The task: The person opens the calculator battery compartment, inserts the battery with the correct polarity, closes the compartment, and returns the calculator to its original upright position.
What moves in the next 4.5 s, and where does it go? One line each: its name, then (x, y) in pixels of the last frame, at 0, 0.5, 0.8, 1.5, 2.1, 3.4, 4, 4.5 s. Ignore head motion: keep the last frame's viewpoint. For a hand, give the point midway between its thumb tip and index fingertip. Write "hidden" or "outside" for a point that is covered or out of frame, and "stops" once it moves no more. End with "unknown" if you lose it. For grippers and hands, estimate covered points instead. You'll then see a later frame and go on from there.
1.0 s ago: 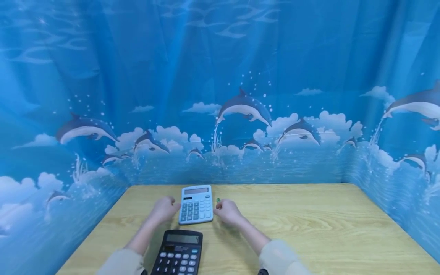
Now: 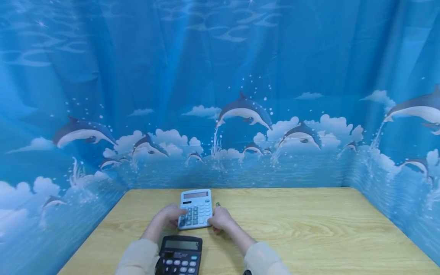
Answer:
light blue calculator: (196, 209) (193, 211) (192, 211) (196, 202) (208, 197) (230, 200) (248, 206) (264, 216)
left hand: (180, 213) (176, 212) (175, 213) (178, 205) (189, 194) (210, 192) (223, 203) (236, 216)
right hand: (209, 224) (208, 223) (207, 222) (210, 213) (223, 210) (250, 212) (270, 215) (290, 225)

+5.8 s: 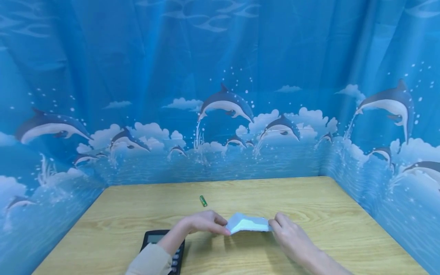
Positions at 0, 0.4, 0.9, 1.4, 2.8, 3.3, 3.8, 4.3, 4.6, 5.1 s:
light blue calculator: (248, 224) (248, 227) (244, 232) stops
left hand: (228, 230) (226, 238) (225, 246) (223, 249) (227, 260) (227, 258) stops
right hand: (272, 226) (270, 231) (263, 245) (263, 253) (263, 250) (261, 244) (257, 245) (245, 232) (245, 231) (254, 238)

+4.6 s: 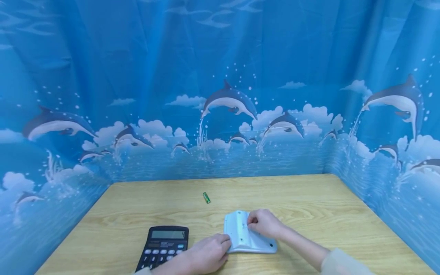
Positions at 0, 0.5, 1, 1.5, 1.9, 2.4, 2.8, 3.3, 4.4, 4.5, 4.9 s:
left hand: (231, 252) (230, 251) (231, 251) (234, 234) (237, 228) (243, 227) (244, 228) (247, 227) (239, 223) (238, 221) (232, 222)
right hand: (248, 228) (257, 235) (266, 248) stops

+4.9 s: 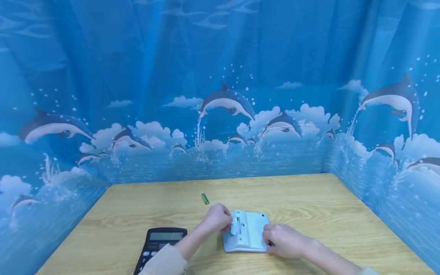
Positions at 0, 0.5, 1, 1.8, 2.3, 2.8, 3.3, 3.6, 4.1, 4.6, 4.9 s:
left hand: (230, 223) (229, 224) (228, 223) (202, 213) (196, 215) (197, 216) (200, 204) (203, 201) (205, 201) (204, 205) (205, 208)

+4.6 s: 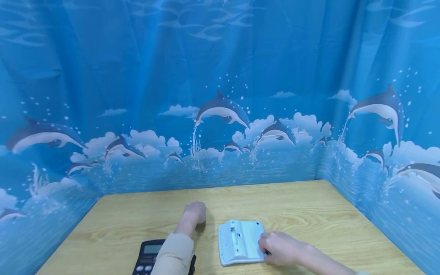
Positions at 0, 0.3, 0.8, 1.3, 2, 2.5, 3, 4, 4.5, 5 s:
green battery: hidden hidden (206, 219) (208, 221) (212, 212) (220, 216) (227, 218) (236, 236) stops
left hand: (200, 215) (201, 218) (202, 221) (201, 221) (211, 214) (217, 217) (224, 221) (234, 239) (236, 240) (235, 243)

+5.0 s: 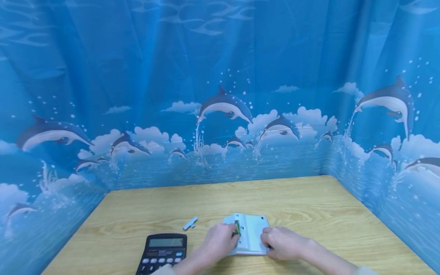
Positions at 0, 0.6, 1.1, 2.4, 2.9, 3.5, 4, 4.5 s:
left hand: (238, 237) (237, 247) (232, 252) stops
right hand: (267, 251) (267, 251) (267, 251) (238, 232) stops

